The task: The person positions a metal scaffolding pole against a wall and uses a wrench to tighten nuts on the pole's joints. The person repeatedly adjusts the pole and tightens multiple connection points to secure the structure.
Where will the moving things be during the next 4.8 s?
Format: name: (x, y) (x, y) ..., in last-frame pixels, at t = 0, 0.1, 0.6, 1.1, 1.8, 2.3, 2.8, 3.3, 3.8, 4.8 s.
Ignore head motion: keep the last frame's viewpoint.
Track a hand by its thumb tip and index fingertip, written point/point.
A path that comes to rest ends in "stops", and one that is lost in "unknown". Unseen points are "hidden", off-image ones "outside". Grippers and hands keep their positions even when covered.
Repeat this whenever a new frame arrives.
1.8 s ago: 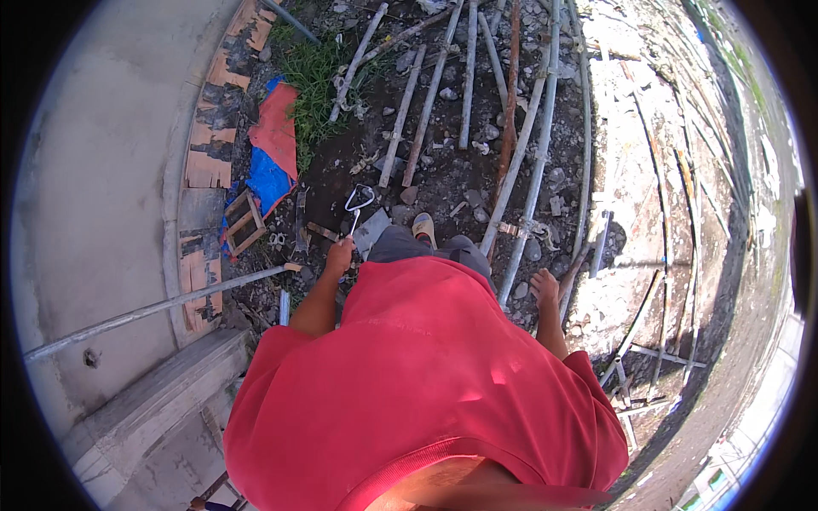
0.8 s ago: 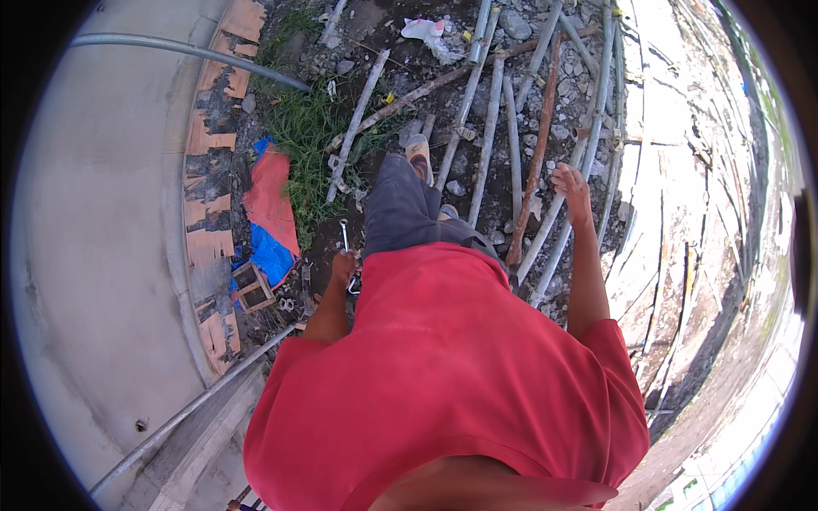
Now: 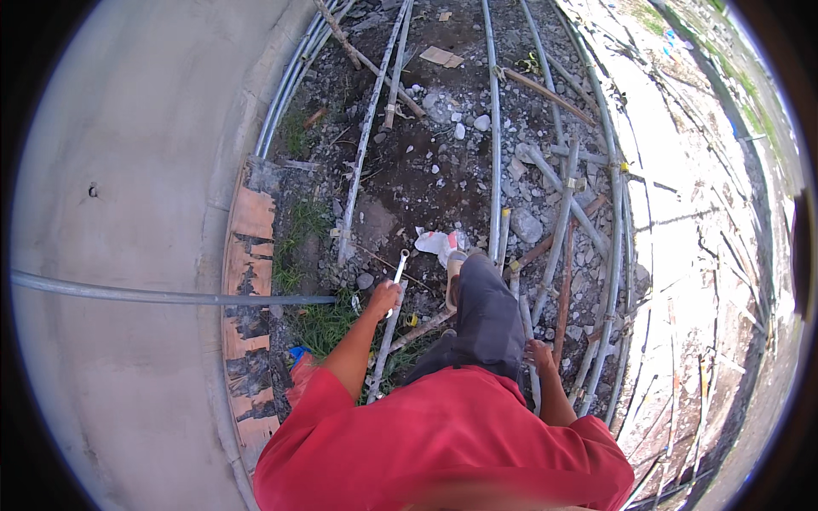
silver wrench: (397, 276) (413, 243) (390, 152) (398, 114) outside outside outside outside stops
left hand: (397, 285)/(400, 291) (413, 251)/(417, 258) (393, 154)/(389, 167) (398, 117)/(398, 126) outside outside outside outside stops
right hand: (529, 337)/(524, 341) (528, 317)/(524, 322) (523, 155)/(521, 164) (525, 79)/(523, 89) (502, 45)/(503, 54) outside (435, 8)/(430, 15) (426, 1)/(422, 7) (438, 5)/(435, 11) (457, 10)/(455, 20)

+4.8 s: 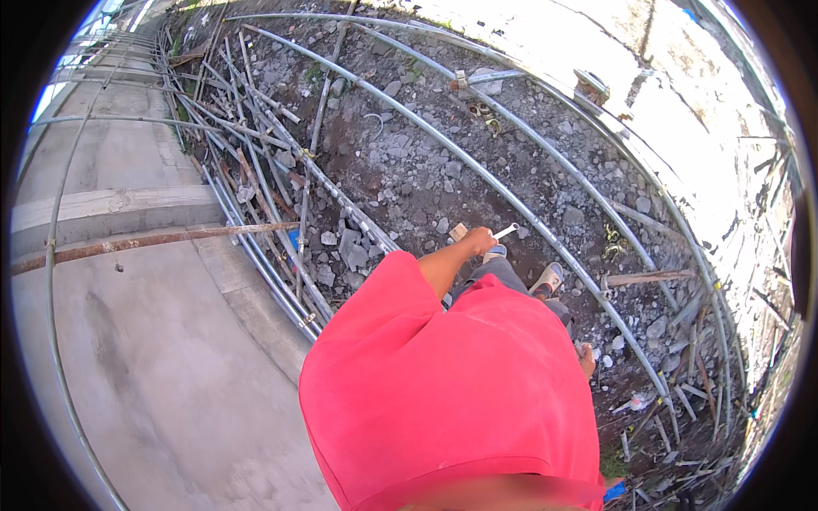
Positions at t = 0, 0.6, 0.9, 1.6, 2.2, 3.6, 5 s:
silver wrench: (501, 234) (501, 244) (548, 273) (535, 268) (524, 330) hidden (642, 330)
long galvanized scaffolding pole: (585, 278) (585, 278) (585, 278) (585, 278) (587, 296) (599, 387) (594, 386)
left hand: (496, 242)/(487, 245) (495, 251)/(487, 252) (538, 277)/(534, 276) (531, 271)/(522, 262) (525, 334)/(521, 336) (548, 328)/(556, 306) (639, 337)/(633, 328)
right hand: (588, 345)/(582, 343) (584, 350)/(579, 348) (572, 292)/(560, 291) (603, 342)/(592, 338) (609, 315)/(599, 322) (631, 410)/(625, 399) (615, 399)/(608, 395)

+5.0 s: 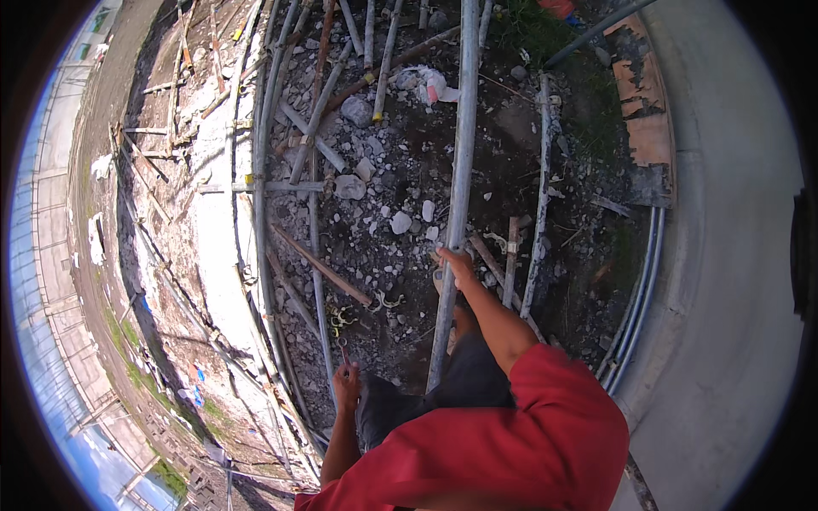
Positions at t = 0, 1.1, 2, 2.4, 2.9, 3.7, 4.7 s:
silver wrench: (346, 362) (395, 197) (407, 176) (414, 164) (440, 154) hidden hidden
long galvanized scaffolding pole: (452, 262) (407, 234) (448, 322) (423, 269) (472, 208) (449, 212) (451, 273)
left hand: (353, 362)/(355, 374) (421, 213)/(415, 217) (487, 176)/(479, 182) (445, 190)/(442, 192) (459, 163)/(461, 184) (455, 182)/(450, 190) (372, 161)/(361, 167)
right hand: (437, 248)/(442, 253) (444, 228)/(446, 233) (429, 406)/(421, 393) (429, 421)/(426, 408) (466, 310)/(471, 308) (419, 363)/(445, 370) (431, 300)/(454, 300)

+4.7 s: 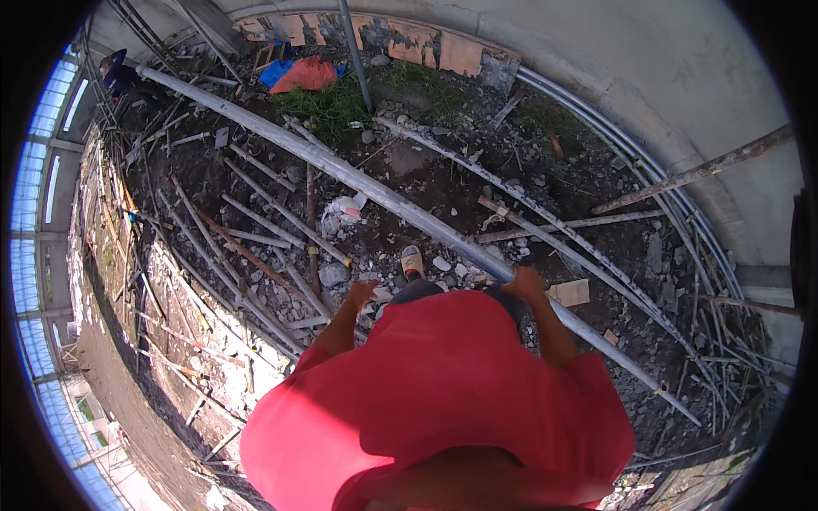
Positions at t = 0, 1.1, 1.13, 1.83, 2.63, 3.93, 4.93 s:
long galvanized scaffolding pole: (492, 266) (478, 267) (478, 267) (491, 278) (501, 259) (405, 118) (425, 151)
left hand: (379, 278)/(378, 289) (392, 282)/(384, 293) (391, 280)/(384, 291) (383, 274)/(380, 283) (382, 274)/(384, 279) (392, 100)/(395, 110) (336, 80)/(348, 93)
right hand: (503, 289)/(512, 272) (497, 291)/(509, 283) (496, 290)/(509, 283) (497, 295)/(505, 282) (517, 283)/(526, 271) (398, 132)/(409, 123) (540, 219)/(532, 223)

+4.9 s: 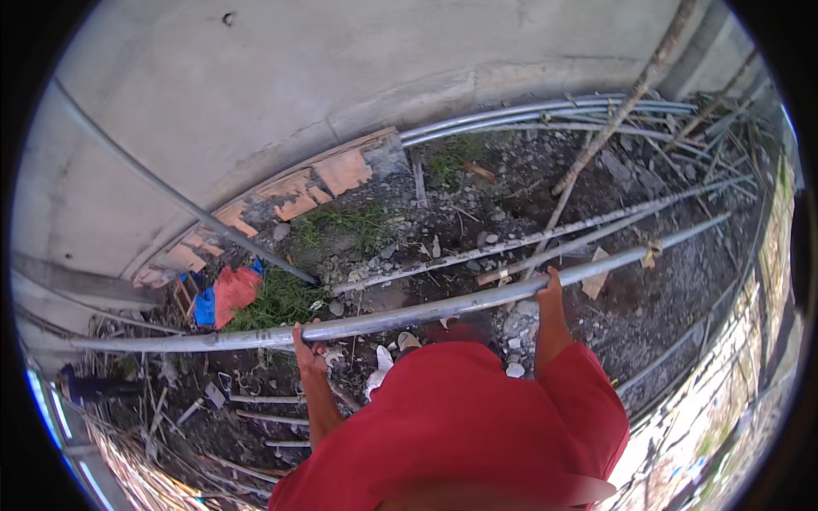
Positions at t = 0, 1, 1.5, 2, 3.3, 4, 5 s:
silver wrench: (316, 347) (394, 328) (393, 337) (392, 345) (366, 344) (369, 349) (369, 352)
long galvanized scaffolding pole: (428, 312) (418, 291) (428, 313) (436, 308) (403, 302) stops
left hand: (294, 323)/(313, 322) (373, 294)/(383, 299) (370, 317)/(378, 315) (374, 315)/(382, 315) (344, 312)/(354, 314) (344, 315)/(356, 320) (344, 317)/(356, 325)
right hand: (549, 263)/(545, 271) (482, 266)/(484, 262) (539, 281)/(518, 282) (565, 259)/(549, 266) (526, 240)/(516, 248) (523, 243)/(514, 250) (518, 245)/(510, 251)

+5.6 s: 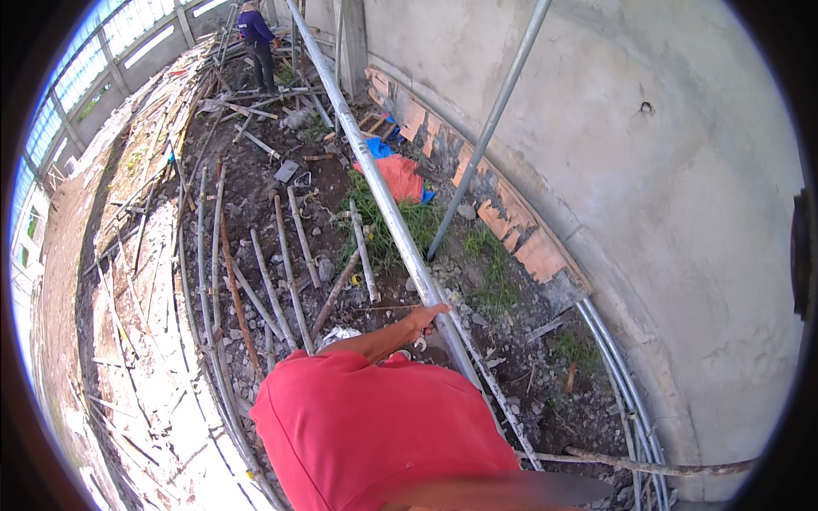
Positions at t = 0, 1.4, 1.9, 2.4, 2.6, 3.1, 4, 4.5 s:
silver wrench: (421, 337) (420, 338) (420, 339) (421, 333) (422, 330) (423, 330) (418, 308) (419, 309)
long galvanized scaffolding pole: (459, 353) (458, 353) (458, 351) (459, 348) (460, 346) (463, 350) (457, 333) (474, 359)
left hand: (449, 307)/(444, 317) (448, 308)/(447, 314) (449, 307)/(445, 316) (449, 303)/(444, 314) (450, 299)/(445, 310) (452, 298)/(447, 307) (428, 265)/(436, 283) (455, 274)/(454, 291)
right hand: (529, 438)/(520, 433) (526, 444)/(519, 439) (524, 447)/(518, 442) (523, 451)/(517, 446) (521, 454)/(515, 449) (524, 455)/(517, 450) (523, 440)/(513, 435) (511, 398)/(503, 392)

